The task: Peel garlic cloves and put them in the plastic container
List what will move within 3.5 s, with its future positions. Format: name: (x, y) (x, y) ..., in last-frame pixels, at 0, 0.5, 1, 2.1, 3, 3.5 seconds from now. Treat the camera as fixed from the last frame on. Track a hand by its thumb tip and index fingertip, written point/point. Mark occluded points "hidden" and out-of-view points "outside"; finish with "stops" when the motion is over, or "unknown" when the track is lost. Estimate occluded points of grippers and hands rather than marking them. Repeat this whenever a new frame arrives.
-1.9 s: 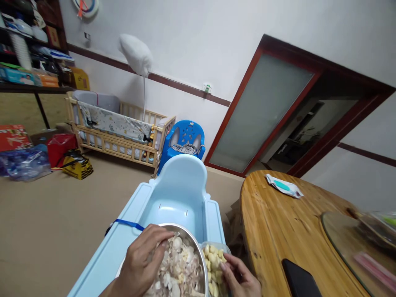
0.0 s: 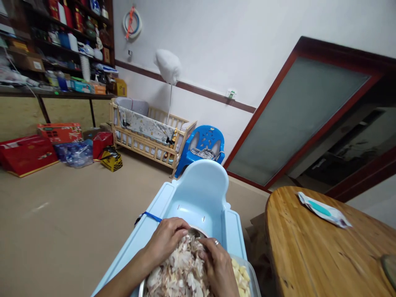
left hand: (185, 229)/(192, 233) (184, 247)/(197, 235) (189, 249)/(201, 248) (191, 239)/(194, 247) (192, 251)/(203, 237) (187, 250)/(195, 253)
right hand: (207, 250)/(197, 243) (206, 254)/(199, 245) (207, 247)/(201, 236) (200, 247)/(198, 241) (201, 257)/(196, 249) (202, 253)/(195, 237)

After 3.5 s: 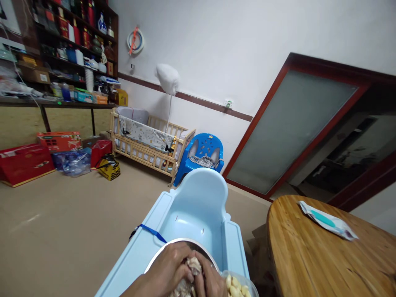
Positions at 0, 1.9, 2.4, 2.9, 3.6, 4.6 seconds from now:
left hand: (183, 267)/(192, 271) (187, 277)/(200, 266) (188, 270)/(201, 264) (182, 270)/(200, 265) (185, 262)/(201, 257) (185, 262)/(201, 259)

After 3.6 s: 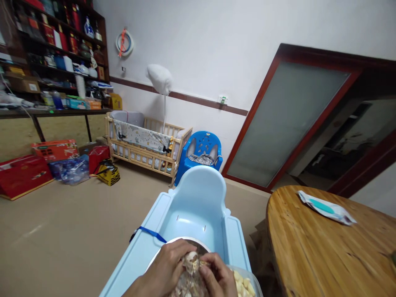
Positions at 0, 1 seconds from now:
right hand: (202, 263)/(200, 266) (206, 260)/(203, 258)

